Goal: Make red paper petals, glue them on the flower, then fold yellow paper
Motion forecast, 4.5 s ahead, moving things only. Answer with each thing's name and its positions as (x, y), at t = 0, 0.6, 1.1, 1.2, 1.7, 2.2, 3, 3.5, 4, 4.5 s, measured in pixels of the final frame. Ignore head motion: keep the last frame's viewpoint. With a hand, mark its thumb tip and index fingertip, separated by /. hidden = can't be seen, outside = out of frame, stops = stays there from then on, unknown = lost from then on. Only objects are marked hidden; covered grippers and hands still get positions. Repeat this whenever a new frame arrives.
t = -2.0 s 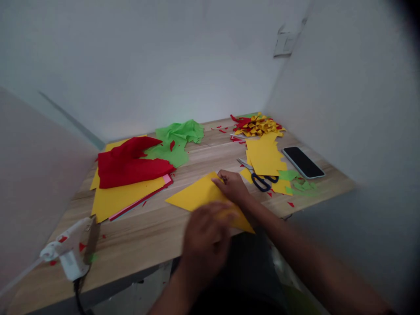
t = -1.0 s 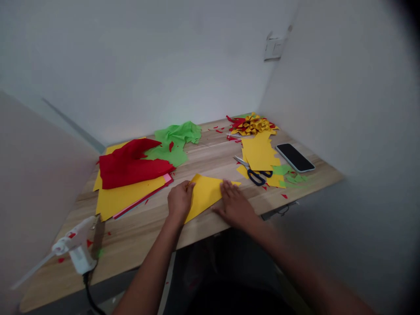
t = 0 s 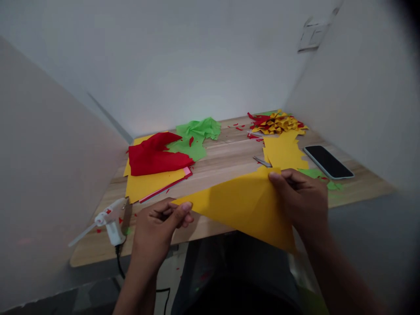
creased square yellow paper sheet: (248, 205) (245, 193) (238, 190) (239, 191) (239, 202) (223, 201) (228, 200) (213, 189) (230, 207) (239, 215)
left hand: (190, 205)/(188, 216) (185, 194)/(176, 186) (211, 192)/(189, 176) (234, 206)/(205, 177) (249, 229)/(206, 185) (200, 204)/(197, 196) (206, 198)/(205, 189) (203, 190)/(212, 190) (213, 199)/(210, 198) (209, 203)/(206, 214)
right hand: (271, 174)/(276, 186) (269, 173)/(272, 185) (246, 175)/(259, 185) (239, 178)/(254, 190) (251, 184)/(255, 193) (260, 192)/(263, 191) (246, 180)/(244, 175) (227, 210)/(218, 201) (233, 195)/(231, 192) (245, 206)/(243, 202)

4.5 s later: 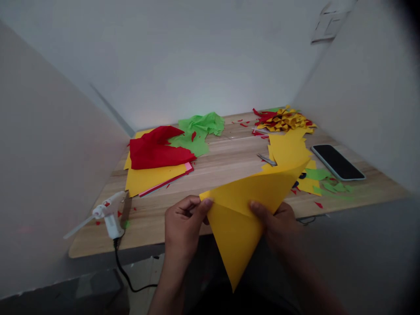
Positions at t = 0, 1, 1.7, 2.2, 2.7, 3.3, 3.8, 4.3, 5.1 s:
creased square yellow paper sheet: (243, 214) (222, 205) (223, 192) (222, 189) (220, 187) (222, 188) (222, 189) (228, 197) (227, 196)
left hand: (211, 200)/(208, 212) (207, 186)/(205, 174) (228, 184)/(229, 173) (228, 185)/(230, 173) (228, 185)/(229, 173) (224, 184)/(228, 174) (225, 184)/(229, 174) (226, 181)/(228, 173) (227, 173)/(225, 159)
right hand: (250, 205)/(247, 201) (240, 184)/(242, 168) (238, 215)/(231, 197) (242, 235)/(229, 223) (234, 235)/(223, 226) (233, 214)/(222, 204) (234, 164)/(234, 154) (235, 187)/(231, 175) (229, 166)/(227, 157)

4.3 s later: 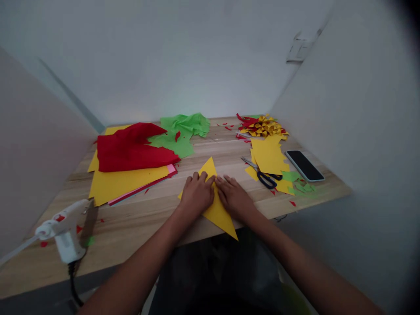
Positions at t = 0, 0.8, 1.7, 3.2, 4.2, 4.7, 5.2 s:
creased square yellow paper sheet: (213, 199) (211, 198) (211, 198) (210, 195) stops
left hand: (211, 183)/(214, 175) (212, 175)/(210, 161) (209, 174)/(210, 161) (208, 169)/(209, 157) (205, 168)/(207, 159) (207, 166)/(209, 156) (207, 165)/(208, 155)
right hand: (221, 189)/(216, 177) (214, 168)/(212, 159) (212, 163)/(210, 154) (212, 162)/(209, 153) (219, 165)/(210, 158) (215, 163)/(208, 158) (220, 182)/(212, 173)

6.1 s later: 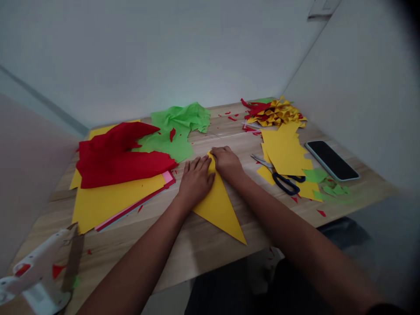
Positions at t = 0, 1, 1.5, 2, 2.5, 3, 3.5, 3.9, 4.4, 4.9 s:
creased square yellow paper sheet: (215, 204) (217, 203) (217, 204) (216, 203) (216, 201) (216, 200) (216, 199) (215, 199) (213, 224) (235, 223)
left hand: (212, 174)/(211, 159) (212, 173)/(211, 159) (213, 174)/(211, 158) (213, 173)/(211, 159) (212, 173)/(210, 159) (212, 173)/(211, 159) (214, 173)/(212, 158) (214, 173)/(211, 159) (190, 154)/(198, 151) (201, 168)/(214, 161)
right hand: (215, 156)/(211, 153) (223, 174)/(217, 172) (213, 152)/(212, 154) (219, 166)/(214, 164) (230, 188)/(219, 183) (241, 209)/(227, 201) (256, 245)/(238, 230) (273, 251)/(258, 246) (247, 265)/(235, 261) (267, 182)/(267, 182)

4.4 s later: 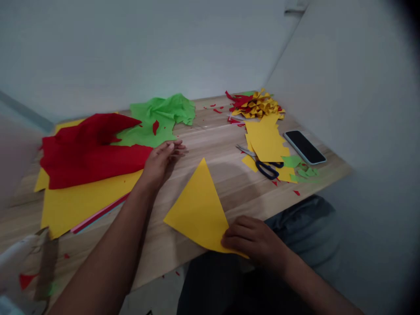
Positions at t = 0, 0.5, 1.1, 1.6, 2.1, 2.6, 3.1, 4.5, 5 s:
creased square yellow paper sheet: (201, 213) (222, 210) (217, 211) (216, 204) (215, 212) (216, 210) (217, 210) (216, 203) (224, 211)
left hand: (176, 146)/(183, 144) (187, 159)/(200, 153) (187, 157)/(189, 173) (172, 147)/(179, 162) (175, 147)/(181, 162) (180, 150)/(183, 163) (178, 150)/(185, 163) (206, 218)/(197, 209) (220, 249)/(203, 226)
right hand: (234, 246)/(223, 244) (250, 170)/(250, 170) (189, 202)/(191, 170) (189, 197)/(193, 181) (189, 208)/(187, 183) (188, 204)/(188, 181) (189, 207)/(190, 185) (208, 169)/(202, 167) (203, 174)/(202, 176)

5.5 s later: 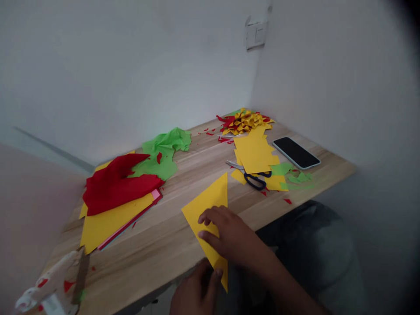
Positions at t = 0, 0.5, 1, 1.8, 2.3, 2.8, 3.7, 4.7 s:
creased square yellow paper sheet: (211, 219) (208, 197) (192, 233) (189, 203) (208, 233) (201, 223) (197, 213) (189, 210)
right hand: (202, 228)/(201, 221) (204, 249)/(202, 216) (197, 260)/(193, 249) (203, 223)/(212, 231) (211, 227)/(219, 224) (247, 216)/(233, 201) (223, 213)/(221, 198) (217, 222)/(214, 210)

